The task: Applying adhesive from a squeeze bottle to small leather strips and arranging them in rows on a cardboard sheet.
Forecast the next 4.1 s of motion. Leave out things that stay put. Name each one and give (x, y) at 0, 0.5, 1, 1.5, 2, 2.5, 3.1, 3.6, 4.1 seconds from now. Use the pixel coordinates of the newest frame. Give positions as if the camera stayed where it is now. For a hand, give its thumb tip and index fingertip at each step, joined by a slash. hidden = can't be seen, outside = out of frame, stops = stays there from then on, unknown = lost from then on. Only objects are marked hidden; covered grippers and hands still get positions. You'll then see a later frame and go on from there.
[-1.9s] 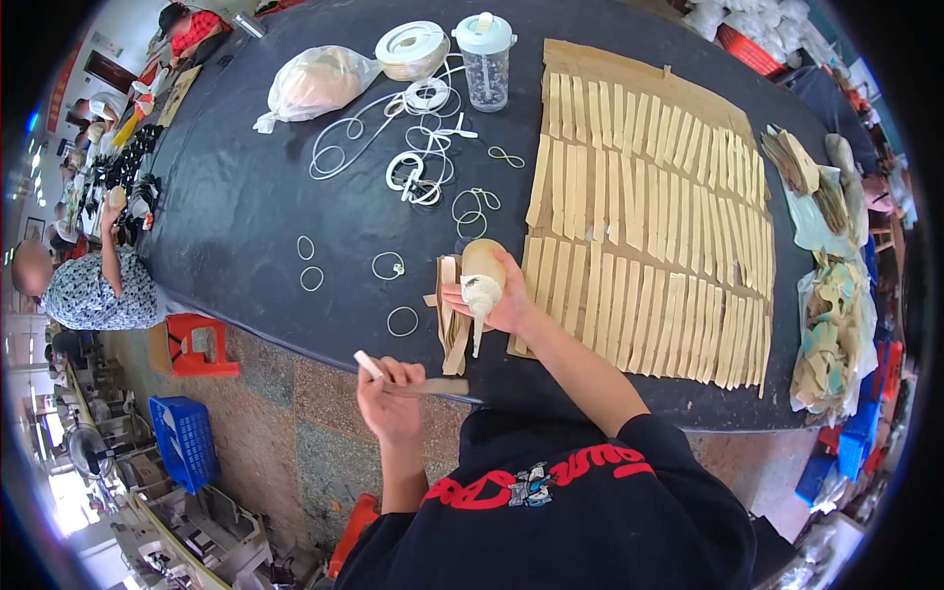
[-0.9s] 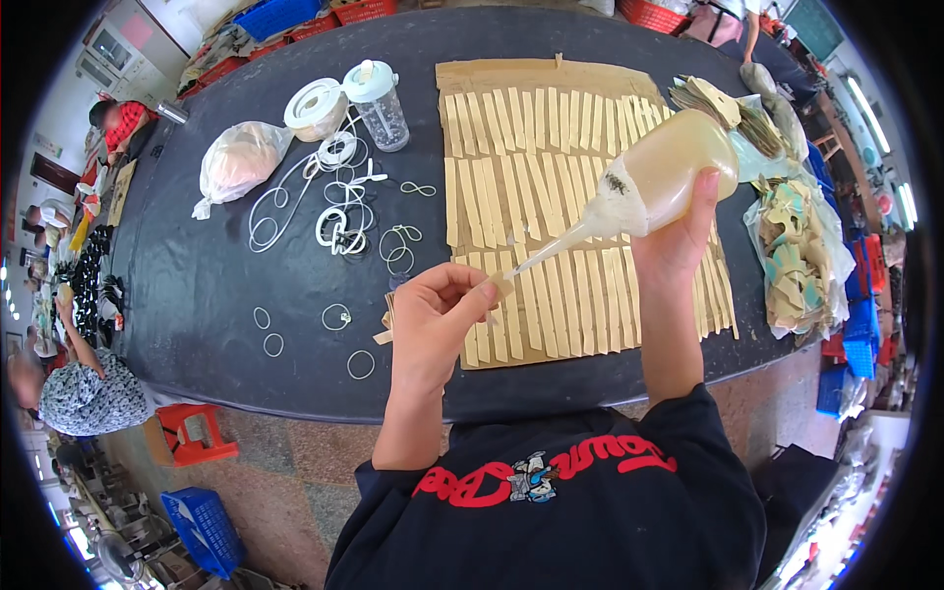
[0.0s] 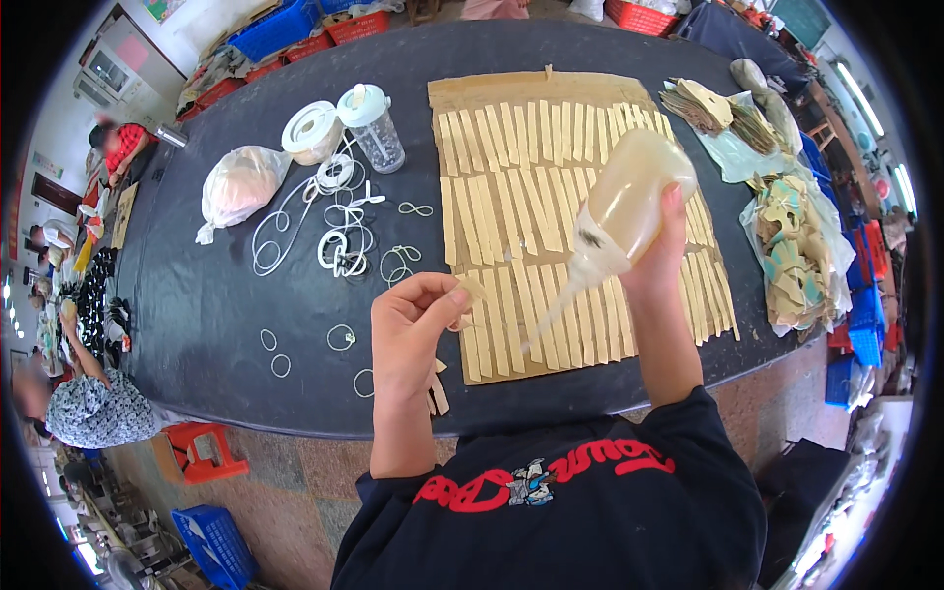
translucent glue squeeze bottle: (627, 206) (555, 163) (538, 85) (516, 94) (558, 91) (609, 155) (616, 179) (590, 169) (530, 142)
tan leather strip: (470, 291) (506, 149) (484, 92) (473, 110) (472, 111) (477, 120) (467, 113) (472, 113) (457, 113)
left hand: (459, 289)/(463, 285) (492, 144)/(500, 143) (449, 99)/(446, 104) (448, 115)/(437, 116) (440, 108)/(427, 97) (451, 126)/(444, 117) (440, 103)/(437, 103) (462, 109)/(468, 101) (485, 118)/(491, 105)
right hand: (682, 181)/(624, 155) (587, 120)/(536, 123) (560, 59)/(542, 67) (525, 72)/(516, 84) (578, 69)/(551, 77) (633, 129)/(588, 135) (641, 156)/(601, 162) (609, 141)/(573, 152) (549, 118)/(523, 132)

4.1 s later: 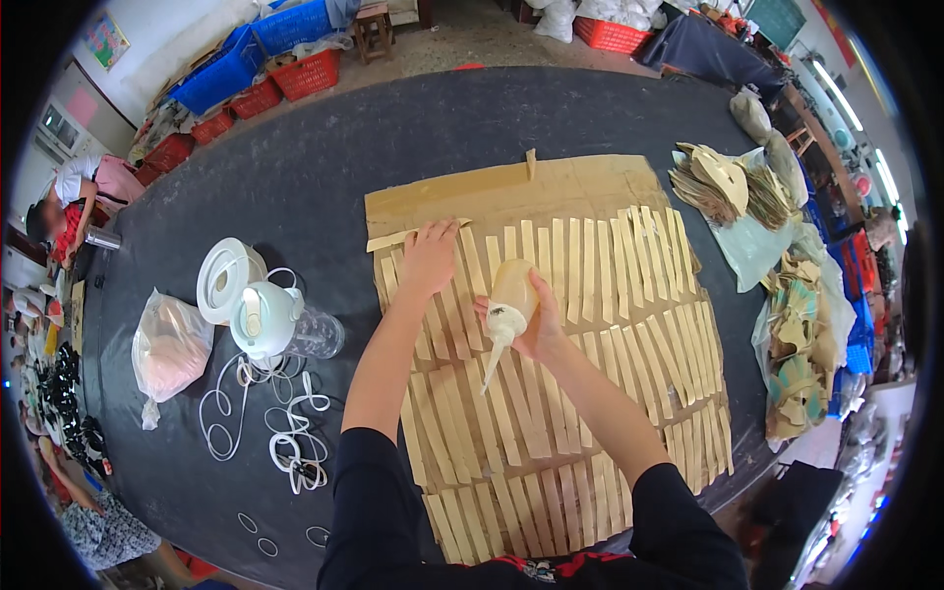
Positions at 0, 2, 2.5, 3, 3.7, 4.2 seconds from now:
translucent glue squeeze bottle: (510, 302) (616, 433) (535, 539) (429, 545) (414, 543) (423, 538)
left hand: (447, 246)/(454, 223) (341, 525)/(339, 511) (398, 547)/(382, 544) (391, 546)/(383, 538) stops
right hand: (537, 269)/(499, 279) (654, 414)/(605, 408) (567, 521)/(527, 518) (441, 527)/(402, 534) (423, 526)/(393, 525) (432, 522)/(399, 521)

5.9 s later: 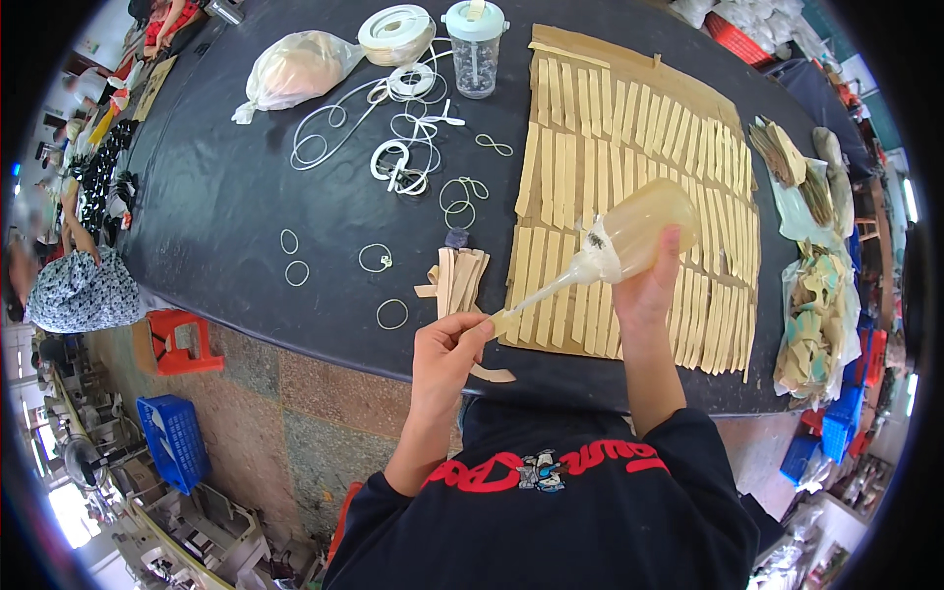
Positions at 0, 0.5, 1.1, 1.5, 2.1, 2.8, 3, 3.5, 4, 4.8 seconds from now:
translucent glue squeeze bottle: (637, 233) (635, 244) (667, 236) (648, 149) (633, 61) (674, 89) (703, 148) (655, 284) (498, 301) (487, 282)
tan leather strip: (499, 324) (496, 327) (507, 251) (600, 120) (585, 42) (572, 55) (571, 47) stops
left hand: (486, 324)/(492, 319) (487, 326)/(491, 321) (496, 249)/(507, 242) (590, 116)/(592, 113) (563, 42)/(547, 35) (549, 50)/(544, 46) (566, 54)/(566, 52) (433, 290)/(422, 290) (430, 304)/(432, 301) (442, 300)/(441, 299)
right hand: (680, 230)/(651, 199) (679, 236)/(648, 206) (709, 222)/(649, 203) (685, 128)/(632, 114) (656, 51)/(635, 50) (703, 79)/(669, 74) (732, 142)/(690, 128) (680, 272)/(641, 270) (528, 268)/(472, 284) (514, 256)/(468, 267)

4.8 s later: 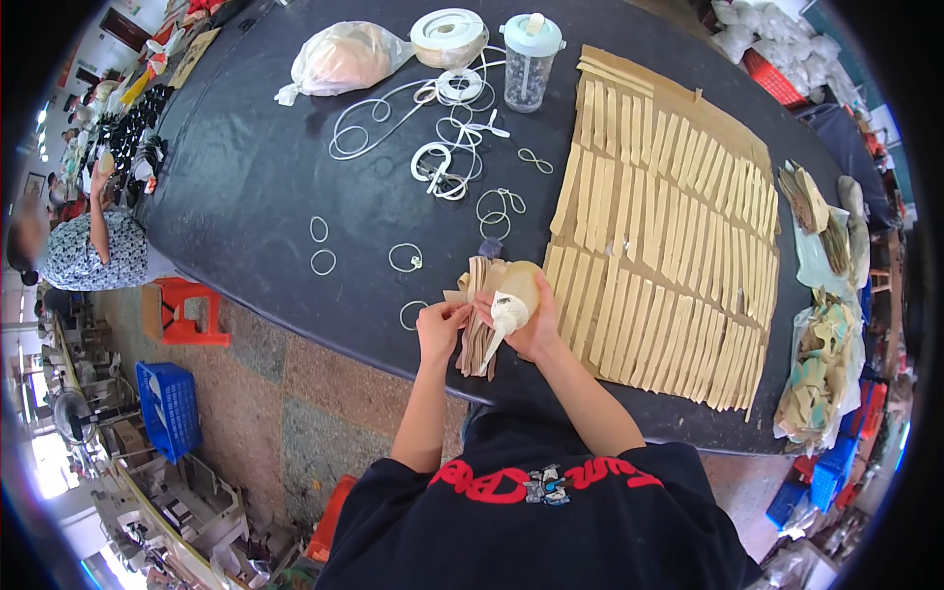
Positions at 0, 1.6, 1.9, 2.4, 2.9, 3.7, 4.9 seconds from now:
translucent glue squeeze bottle: (513, 296) (642, 278) (725, 264) (761, 252) (758, 251) (727, 196) (771, 179)
tan leather strip: (459, 301) (583, 267) (593, 273) (617, 312) (616, 306) (692, 151) (682, 104)
left hand: (466, 308)/(465, 308) (570, 267)/(564, 246) (585, 269)/(585, 269) (605, 312)/(603, 314) (603, 304)/(602, 307) (683, 145)/(684, 151) (659, 92)/(657, 94)
right hand: (544, 274)/(497, 279) (688, 247)/(619, 233) (778, 264)/(729, 219) (812, 268)/(782, 217) (806, 261)/(773, 208) (769, 181)/(720, 151) (795, 178)/(770, 163)

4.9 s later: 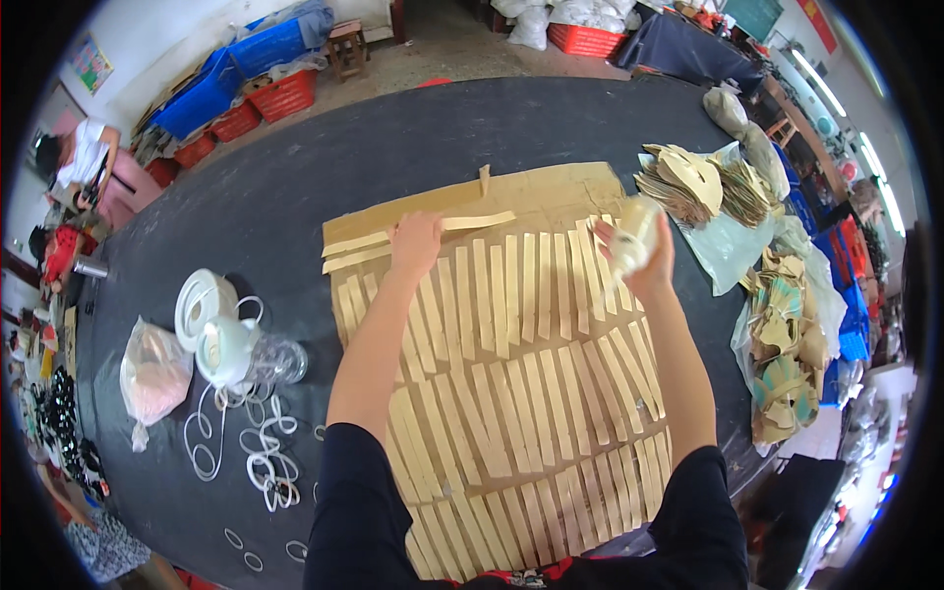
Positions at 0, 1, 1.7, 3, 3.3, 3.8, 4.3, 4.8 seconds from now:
translucent glue squeeze bottle: (633, 236) (587, 238) (569, 214) (685, 370) (645, 478) (516, 564) (378, 549) (383, 554)
tan leather strip: (469, 223) (509, 232) (507, 221) (487, 230) stops
tan leather strip: hidden hidden hidden hidden hidden hidden (350, 576) outside
left hand: (438, 221)/(439, 221) (485, 232)/(487, 223) (462, 234)/(461, 233) (398, 352)/(379, 319) (314, 547)/(303, 539) (383, 558)/(375, 556) (337, 575)/(340, 571) outside
right hand: (666, 214)/(624, 208) (637, 217)/(571, 197) (593, 185)/(569, 189) (718, 349)/(670, 354) (683, 458)/(641, 460) (547, 546)/(504, 552) (380, 532)/(352, 539) (398, 537)/(359, 543)

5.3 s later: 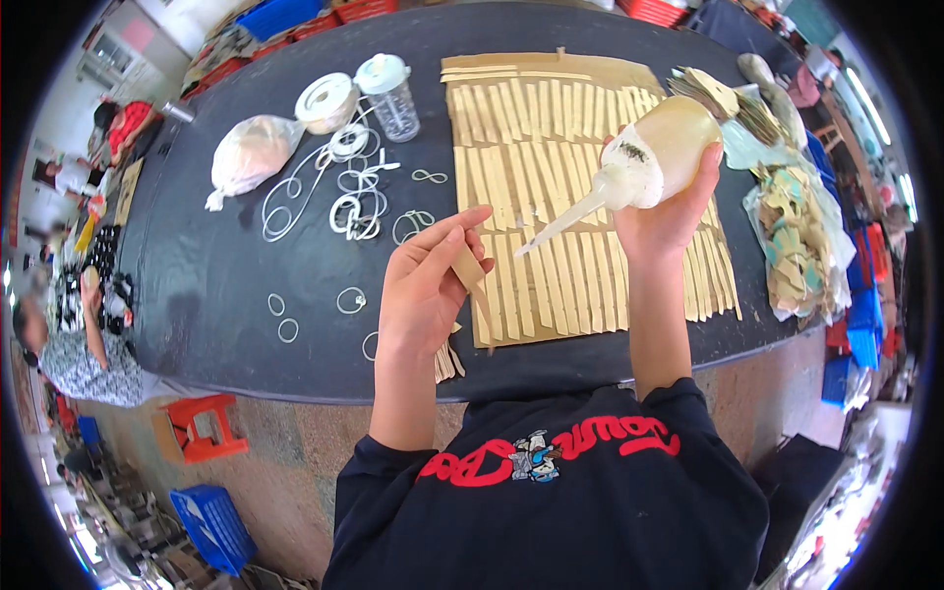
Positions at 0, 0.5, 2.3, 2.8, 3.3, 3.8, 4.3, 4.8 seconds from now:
translucent glue squeeze bottle: (656, 155) (648, 207) (719, 168) (706, 114) (733, 113) (722, 108) (698, 130) (617, 105)
tan leather strip: (468, 271) (546, 202) (638, 167) (579, 172) (585, 180) (584, 185) (562, 172) (574, 101)
left hand: (445, 225)/(480, 211) (537, 167)/(532, 159) unknown
right hand: (724, 150)/(670, 111) (696, 170)/(627, 160) (765, 142)/(706, 118) (756, 76)/(682, 55) (775, 113)/(745, 92) (755, 107)/(732, 86) (736, 110)/(692, 98) (644, 79)/(605, 80)

